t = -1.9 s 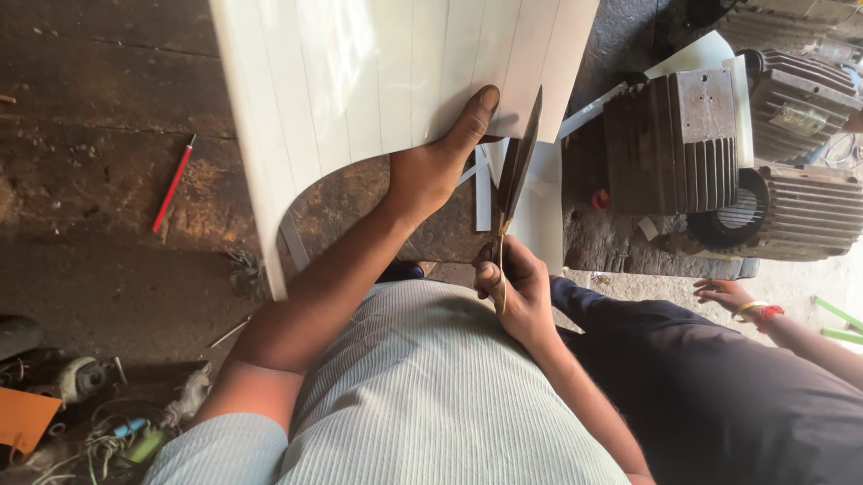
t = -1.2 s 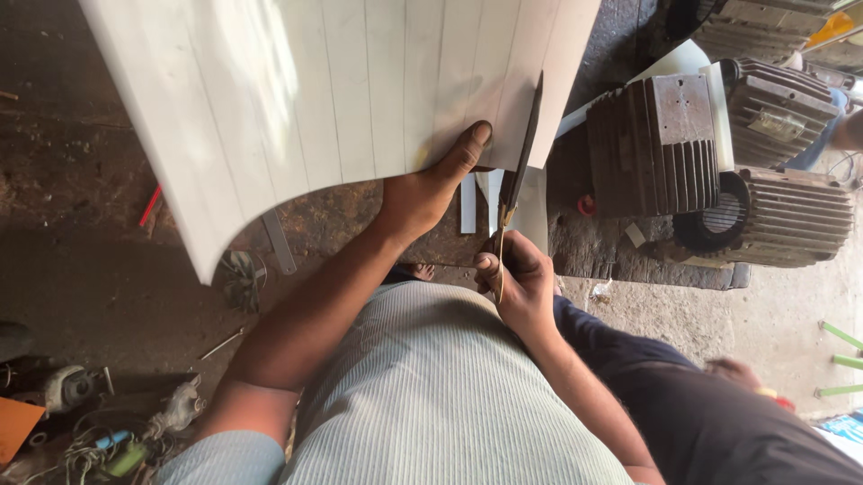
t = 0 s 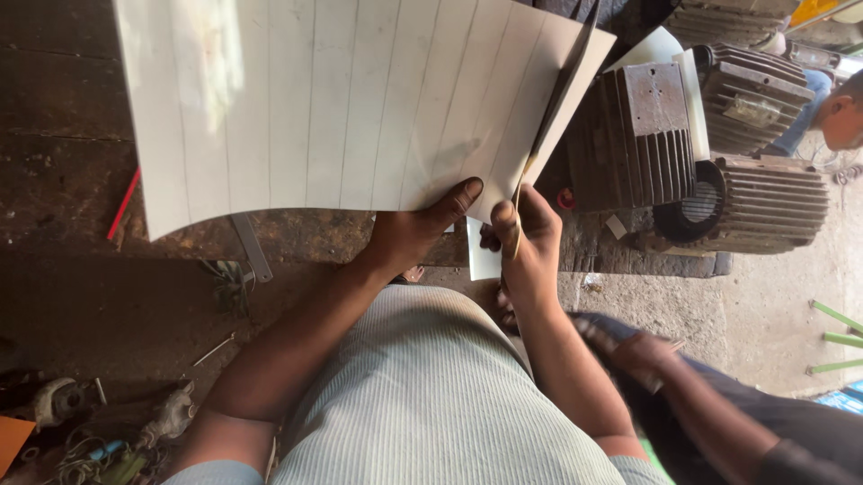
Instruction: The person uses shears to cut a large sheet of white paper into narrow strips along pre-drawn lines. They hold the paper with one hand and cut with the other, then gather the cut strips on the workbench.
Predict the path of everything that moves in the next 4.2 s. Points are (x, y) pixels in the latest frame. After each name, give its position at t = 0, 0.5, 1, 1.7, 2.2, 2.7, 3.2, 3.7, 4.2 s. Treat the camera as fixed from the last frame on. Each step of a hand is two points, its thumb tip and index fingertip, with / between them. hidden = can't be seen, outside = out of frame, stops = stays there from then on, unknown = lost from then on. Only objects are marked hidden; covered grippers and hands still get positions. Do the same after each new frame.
large white lined paper sheet: (344, 101) (268, 86) (291, 98) (290, 110) (322, 107) (361, 104) (376, 109) (351, 111) (321, 101)
metal shears with brass handles: (531, 159) (473, 202) (466, 207) (475, 198) (487, 185) (500, 176) (516, 159) (507, 149) (453, 212)
left hand: (472, 189)/(468, 170) (417, 109)/(416, 93) (437, 104)/(432, 86) (448, 123)/(442, 107) (463, 149)/(459, 134) (473, 165)/(470, 152) (481, 184)/(477, 171) (437, 178)/(433, 179) (416, 114)/(414, 100)
right hand: (502, 205)/(488, 210) (473, 267)/(450, 249) (452, 274)/(447, 261) (455, 262)/(454, 258) (465, 251)/(460, 245) (470, 234)/(468, 235) (486, 208)/(479, 218) (477, 197)/(474, 206) (445, 281)/(440, 266)

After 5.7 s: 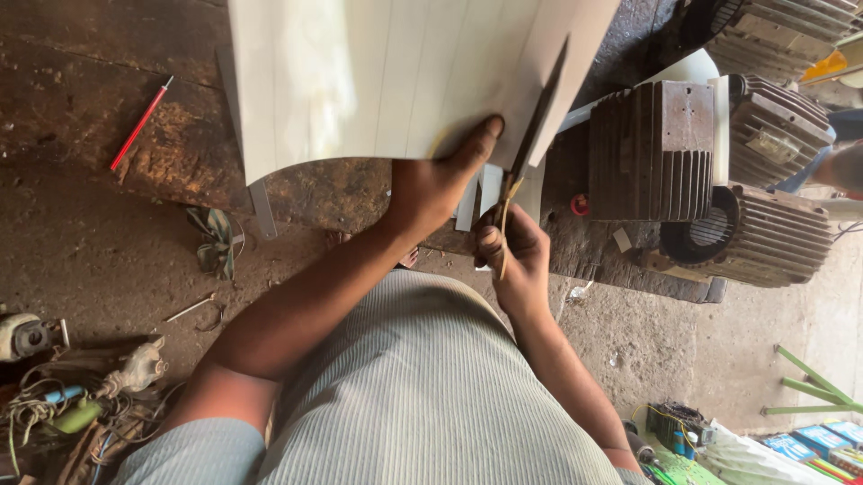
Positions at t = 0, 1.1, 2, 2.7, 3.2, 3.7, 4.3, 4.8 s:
large white lined paper sheet: (411, 74) (443, 82) (389, 60) (393, 61) (423, 70) (459, 73) (453, 82) (482, 86)
metal shears with brass handles: (516, 172) (551, 152) (475, 198) (486, 194) (514, 174) (532, 165) (533, 162) (555, 144)
left hand: (494, 133)/(490, 117) (503, 172)/(499, 161) (466, 88)/(465, 75) (479, 92)/(475, 87) (499, 133)/(498, 118) (488, 142)/(480, 167) (464, 158)/(464, 151) (470, 168)/(469, 165)
right hand: (486, 231)/(481, 230) (522, 197)/(504, 189) (459, 262)/(451, 249) (462, 253)/(461, 247) (481, 233)/(476, 230) (490, 219)/(486, 223) (495, 210)/(488, 212) (519, 186)/(508, 195)

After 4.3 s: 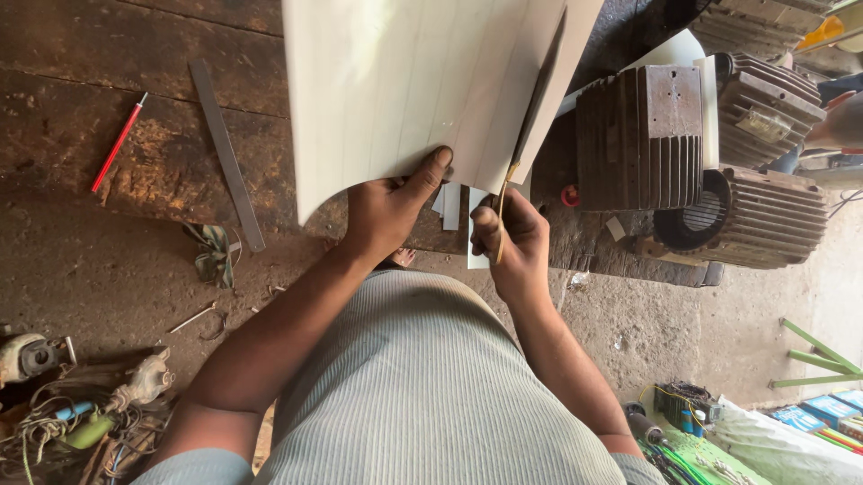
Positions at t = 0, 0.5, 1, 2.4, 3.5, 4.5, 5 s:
large white lined paper sheet: (429, 84) (460, 85) (382, 47) (444, 66) (461, 87) (373, 48) (361, 54)
metal shears with brass handles: (516, 159) (538, 140) (477, 185) (482, 183) (515, 159) (425, 200) (419, 201)
left hand: (445, 160)/(445, 152) (453, 170)/(452, 166) (430, 94)/(427, 89) (453, 132)/(456, 131) (461, 178)/(463, 172) (396, 83)/(400, 78) (389, 85)/(404, 104)
right hand: (480, 211)/(475, 211) (503, 185)/(494, 194) (472, 244)/(450, 227) (453, 241)/(455, 240) (483, 212)/(468, 206) (416, 277)/(405, 249) (384, 261)/(395, 259)

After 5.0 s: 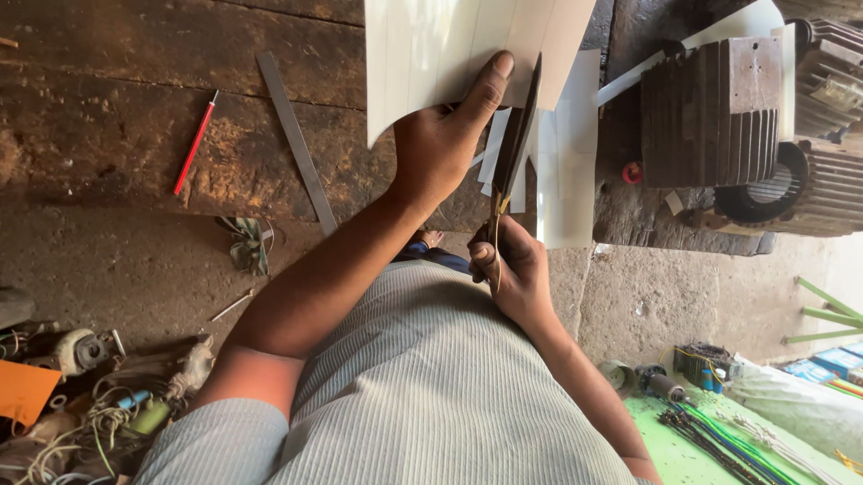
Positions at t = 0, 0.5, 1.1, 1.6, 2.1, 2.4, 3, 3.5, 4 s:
large white lined paper sheet: (472, 47) (472, 52) (479, 64) (497, 87) (463, 68) (456, 37) (474, 33) (489, 36) (490, 45)
metal shears with brass handles: (504, 189) (510, 177) (528, 164) (548, 161) (547, 148) (491, 195) (488, 189) (503, 183) (508, 183)
left hand: (506, 79)/(507, 95) (498, 106)/(500, 102) (499, 143)/(499, 133) (503, 172)/(504, 163) (479, 126)/(480, 115) (486, 76)/(482, 70) (502, 64)/(502, 85) (514, 90)/(515, 90) (496, 95)/(484, 111)
right hand: (477, 251)/(477, 246) (470, 238)/(471, 232) (480, 224)/(476, 218) (507, 203)/(494, 207) (513, 184)/(504, 197) (478, 257)/(459, 240) (455, 246)/(458, 244) (467, 236)/(466, 234) (469, 236)/(472, 239)

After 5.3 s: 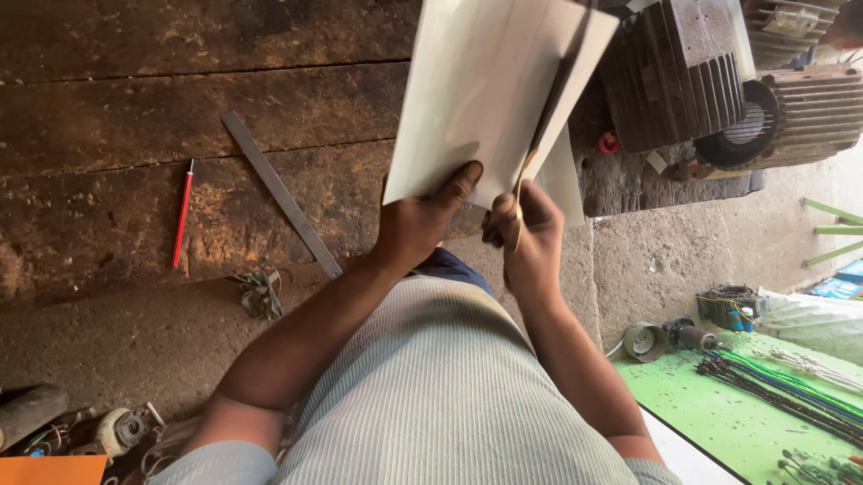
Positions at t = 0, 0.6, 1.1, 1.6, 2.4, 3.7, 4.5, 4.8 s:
large white lined paper sheet: (488, 94) (422, 53) (445, 61) (458, 71) (472, 81) (498, 100) (500, 36) (517, 31)
metal shears with brass handles: (534, 145) (472, 195) (475, 195) (486, 178) (502, 174) (529, 159) (516, 178) (525, 166)
left hand: (473, 180)/(473, 161) (443, 85)/(440, 73) (464, 87)/(469, 83) (476, 118)/(475, 108) (439, 142)/(435, 129) (459, 165)/(457, 154) (487, 62)/(481, 55) (503, 50)/(495, 51)
right hand: (502, 197)/(493, 209) (473, 264)/(452, 248) (454, 255)/(455, 251) (463, 239)/(460, 231) (477, 234)/(470, 232) (494, 205)/(493, 219) (527, 244)/(495, 231) (523, 227)/(506, 221)

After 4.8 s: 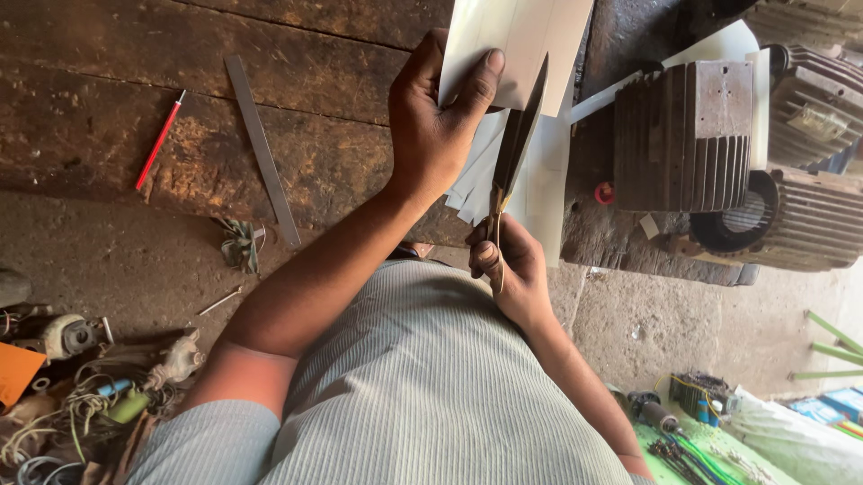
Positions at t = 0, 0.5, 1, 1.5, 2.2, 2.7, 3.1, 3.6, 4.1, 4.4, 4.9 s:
large white lined paper sheet: (514, 47) (524, 62) (538, 75) (546, 78) (550, 96) (506, 53) (535, 62) (536, 65) (528, 72) (537, 85) (553, 94)
metal shears with brass handles: (503, 190) (517, 188) (532, 177) (541, 165) (565, 146) (519, 190) (513, 193) (517, 187) (511, 185) (520, 184) (538, 172)
left hand: (495, 63)/(489, 62) (503, 89)/(498, 82) (511, 125)/(507, 116) (512, 146)/(508, 139) (511, 167)/(508, 158) (483, 81)/(482, 83) (519, 78)/(516, 75) (516, 91)/(514, 89) (495, 62)/(489, 45) (496, 66)/(490, 71) (510, 91)/(503, 97)
right hand: (481, 249)/(473, 239) (493, 243)/(488, 239) (499, 236)/(494, 232) (504, 221)/(499, 220) (532, 192)/(514, 193) (517, 255)/(487, 233) (495, 261)/(483, 241) (495, 249)/(489, 240) (483, 245)/(484, 243) (493, 245)/(488, 239) (505, 228)/(496, 227)

